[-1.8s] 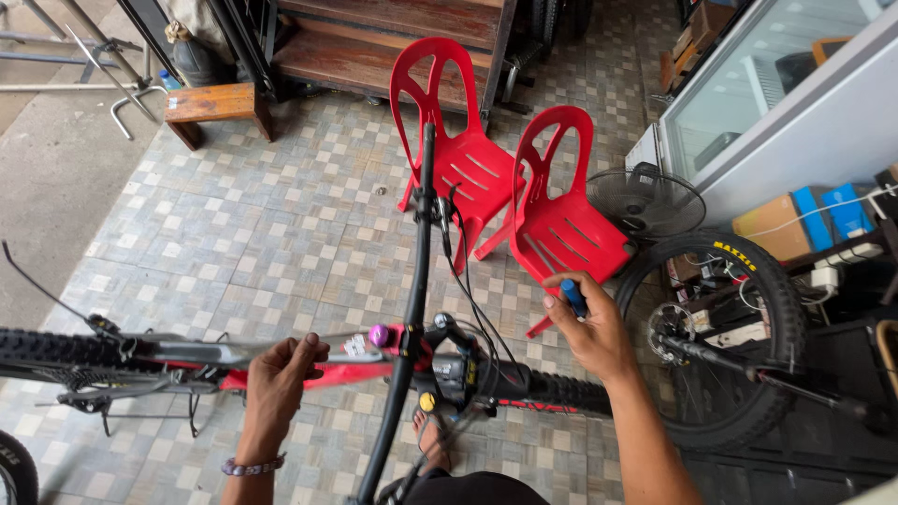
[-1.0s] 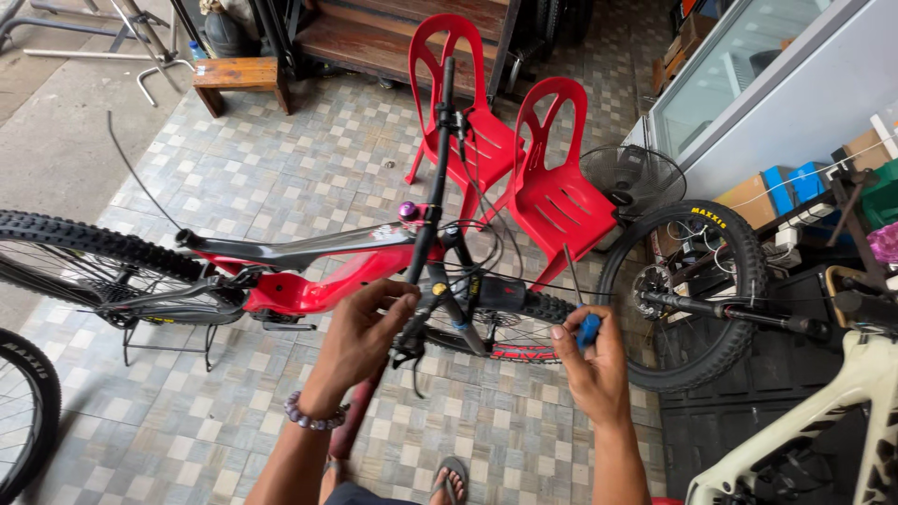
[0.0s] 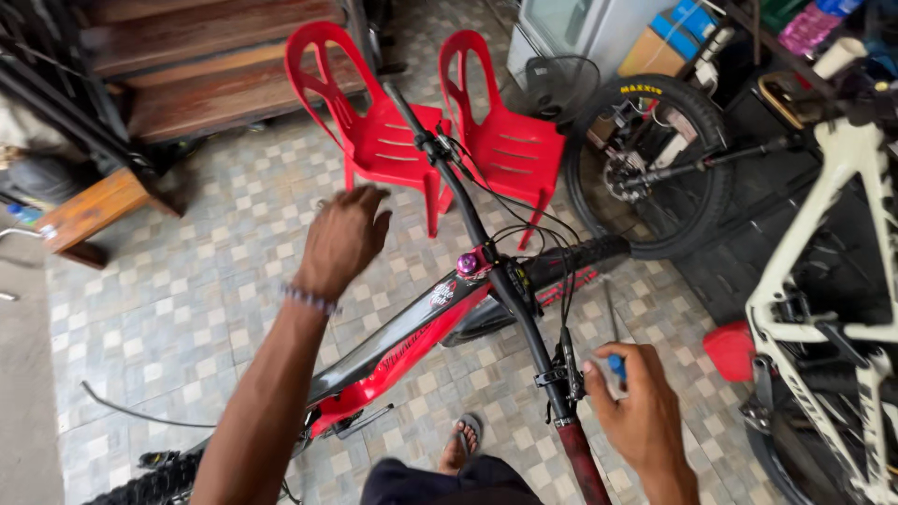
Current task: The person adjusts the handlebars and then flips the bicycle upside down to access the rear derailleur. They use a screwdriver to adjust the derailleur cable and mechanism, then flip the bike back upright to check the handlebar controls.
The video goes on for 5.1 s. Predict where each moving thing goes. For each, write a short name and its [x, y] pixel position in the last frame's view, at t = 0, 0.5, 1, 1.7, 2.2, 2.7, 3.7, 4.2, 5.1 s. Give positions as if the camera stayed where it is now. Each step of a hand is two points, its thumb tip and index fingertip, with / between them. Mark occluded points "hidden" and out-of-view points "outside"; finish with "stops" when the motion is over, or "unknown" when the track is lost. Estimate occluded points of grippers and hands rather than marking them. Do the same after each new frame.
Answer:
red and black mountain bike: [379, 362] [478, 367] [511, 345] [537, 343] [532, 337] [536, 339] [525, 333] [509, 330] [512, 334]
blue-handled screwdriver: [616, 362] [743, 430] [822, 345] [862, 354] [850, 360] [853, 366] [851, 373] [855, 396] [853, 383]
left hand: [386, 214]/[384, 195] [437, 145]/[462, 118] [473, 154]/[497, 117] [512, 143]/[515, 138] [527, 156]/[517, 141] [518, 149]/[519, 133] [515, 137]/[523, 129] [520, 135]/[542, 125] [511, 142]/[524, 134]
right hand: [589, 368]/[605, 352] [683, 458]/[738, 414] [792, 370]/[821, 347] [819, 374]/[865, 344] [819, 374]/[868, 333] [831, 385]/[878, 345] [818, 376]/[879, 344] [812, 396]/[878, 371] [819, 385]/[875, 355]

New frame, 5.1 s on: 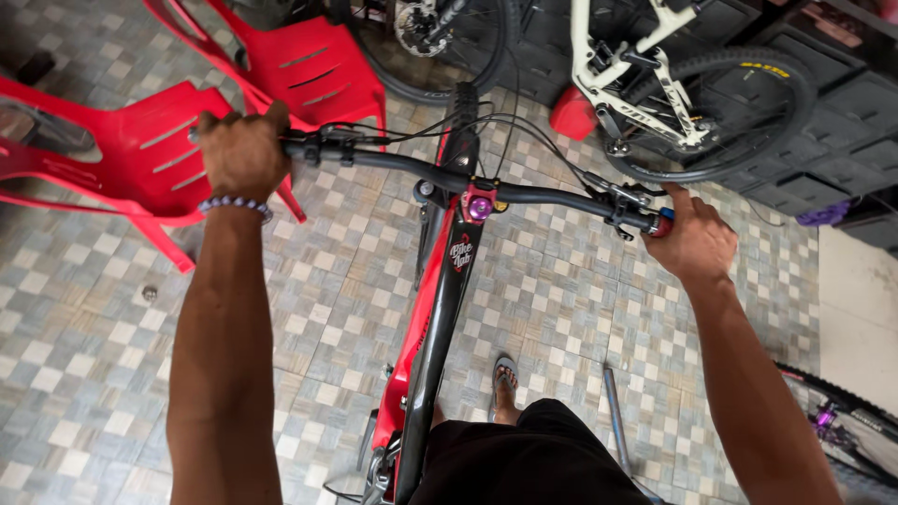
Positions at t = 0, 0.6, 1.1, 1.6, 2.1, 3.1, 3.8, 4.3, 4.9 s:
red and black mountain bike: [421, 351] [439, 347] [402, 328] [369, 329] [357, 362] [359, 383] [352, 374] [369, 389] [347, 397]
blue-handled screwdriver: [666, 213] [642, 200] [615, 186] [612, 232] [590, 250] [578, 258] hidden hidden [545, 210]
left hand: [273, 145]/[281, 127] [254, 163]/[248, 148] [411, 292]/[367, 270] [466, 425]/[442, 422] [475, 415]/[456, 411] [486, 411]/[467, 405] [485, 410]/[467, 405] [489, 421]/[472, 414] outside
right hand: [648, 226]/[670, 185] [640, 215]/[649, 170] [596, 224]/[617, 150] [573, 207]/[602, 167] [553, 226]/[589, 176] [538, 238]/[569, 178] [530, 229]/[562, 175] [534, 241]/[554, 188] [535, 251]/[552, 212]

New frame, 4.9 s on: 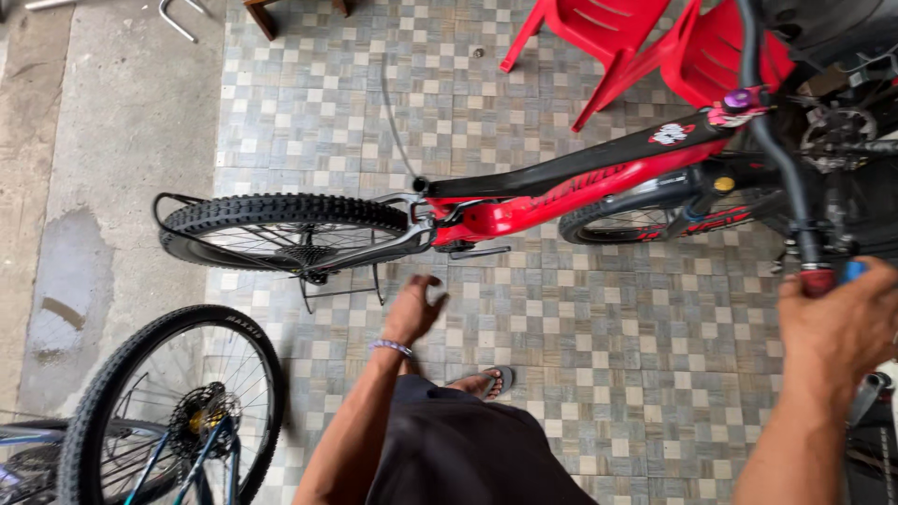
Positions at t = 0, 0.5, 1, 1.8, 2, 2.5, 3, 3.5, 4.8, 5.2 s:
red and black mountain bike: [530, 196] [510, 197] [513, 227] [481, 219] [477, 221] [473, 224] [359, 230] [350, 230] [445, 228] [496, 246]
blue-handled screwdriver: [852, 271] hidden hidden [432, 228] [430, 235] [426, 239] hidden hidden [419, 213] [426, 252]
black wire bike stand: [334, 281] [334, 281] [324, 284] [311, 266] [312, 269] [317, 264] [301, 260] [308, 251] [311, 262] [322, 279]
left hand: [443, 296]/[436, 284] [211, 235]/[189, 238] [188, 228]/[149, 234] [186, 235]/[180, 250] [191, 237]/[185, 255] [191, 240]/[186, 263] [179, 239]/[175, 256] [182, 244]/[177, 263] [190, 250]/[184, 268] [205, 267]/[196, 283]

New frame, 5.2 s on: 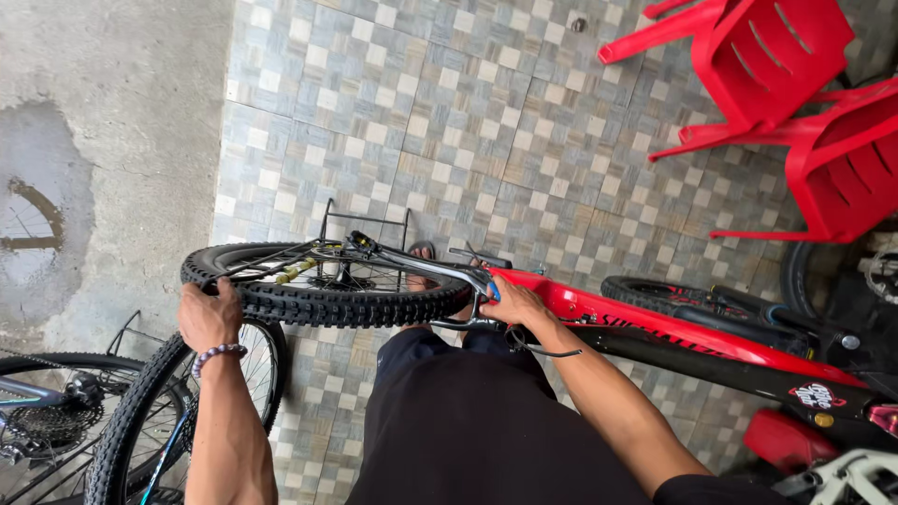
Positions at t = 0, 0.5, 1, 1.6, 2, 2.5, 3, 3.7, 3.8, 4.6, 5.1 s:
red and black mountain bike: [589, 320] [611, 325] [611, 334] [627, 342] [618, 325] [623, 314] [620, 308] [617, 295] [616, 293] [618, 289] [594, 282]
blue-handled screwdriver: [492, 289] [528, 302] [537, 315] [573, 335] [552, 319] [549, 309] [552, 304] [547, 289] [546, 283] [544, 271] [523, 256]
black wire bike stand: [330, 250] [340, 251] [309, 245] [187, 203] [232, 155] [378, 159] [397, 170] [411, 172] [413, 171] [417, 172] [392, 157]
left hand: [223, 276]/[209, 294] [235, 273]/[214, 294] [187, 273]/[164, 299] [96, 203]/[82, 228] [225, 150]/[206, 167] [381, 160]/[367, 167] [407, 201]/[386, 207] [400, 186]/[380, 196] [399, 179]/[379, 189] [401, 174]/[376, 177] [398, 153]/[380, 155]
right hand: [481, 310]/[495, 287] [512, 314]/[528, 309] [534, 321]/[543, 317] [568, 339]/[574, 336] [551, 325]/[556, 310] [549, 315]/[551, 304] [556, 312]/[555, 299] [549, 295]/[549, 280] [545, 289]/[547, 278] [541, 277]/[550, 279] [521, 257]/[526, 258]

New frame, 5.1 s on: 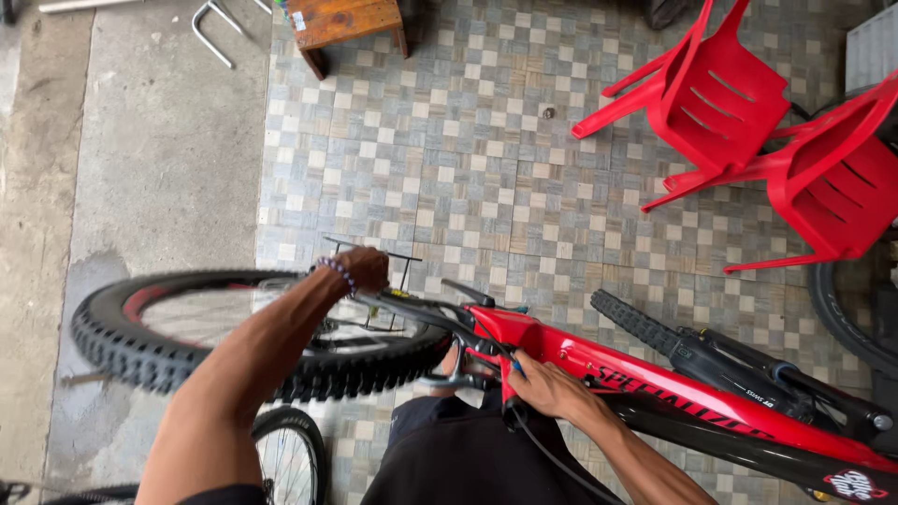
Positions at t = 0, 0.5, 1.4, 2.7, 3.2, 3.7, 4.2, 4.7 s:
red and black mountain bike: [596, 379] [596, 351] [557, 306] stops
blue-handled screwdriver: [515, 365] [513, 318] [589, 259] [373, 372] [383, 366] [362, 367] [371, 343] [339, 374]
black wire bike stand: [382, 281] [395, 259] [388, 322] stops
thin silver derailleur cable: hidden hidden hidden hidden [292, 341] [282, 359] [271, 372] [279, 382]
left hand: [386, 277]/[370, 283] [395, 235]/[390, 231] [274, 418]/[277, 407] [286, 344]/[279, 327] [296, 357]/[291, 352] [296, 369]/[293, 363] [258, 388]/[273, 373] [293, 336]/[303, 326]
right hand: [512, 368]/[520, 365] [502, 324]/[511, 315] [572, 246]/[577, 247] [355, 380]/[375, 372] [367, 366]/[367, 355] [346, 372]/[345, 357] [359, 341]/[357, 334] [326, 366]/[315, 362]

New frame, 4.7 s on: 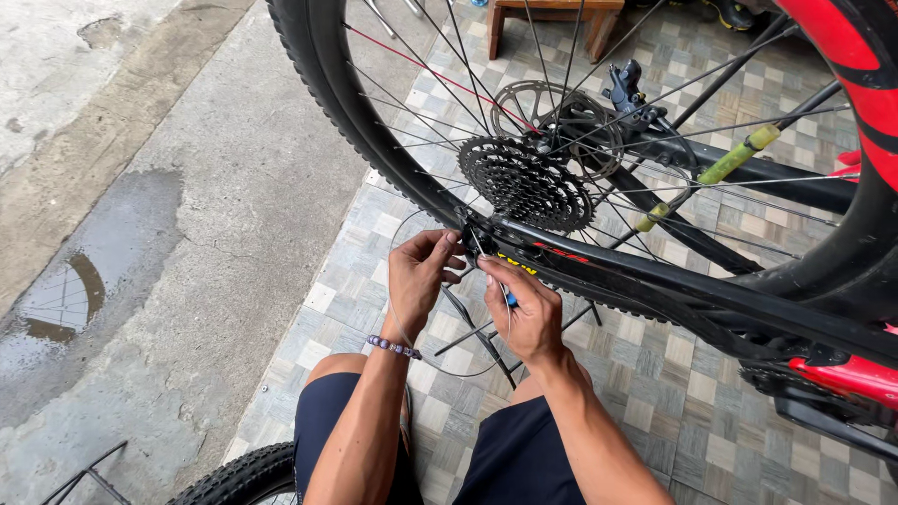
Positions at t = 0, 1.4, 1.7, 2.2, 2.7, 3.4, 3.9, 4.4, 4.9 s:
blue-handled screwdriver: [509, 299] [510, 281] [507, 280] [508, 283] [487, 272] [485, 274] [481, 307] [496, 295] [509, 286]
thin silver derailleur cable: [397, 288] [399, 295] [389, 292] [409, 287] [397, 276] [395, 275] [409, 271] [437, 264] [445, 249]
left hand: [450, 233]/[459, 237] [471, 240]/[464, 207] [474, 241]/[467, 209] [474, 238]/[463, 202] [470, 239]/[471, 217] [473, 239]/[475, 227] [460, 238]/[464, 202] [463, 234]/[471, 211] [459, 232]/[460, 225]
right hand: [494, 279]/[486, 260] [502, 256]/[501, 252] [499, 254]/[501, 250] [491, 260]/[502, 255] [475, 245]/[483, 247] [477, 250]/[484, 251] [481, 254]/[489, 258] [483, 269]/[488, 274] [488, 266]/[499, 261]

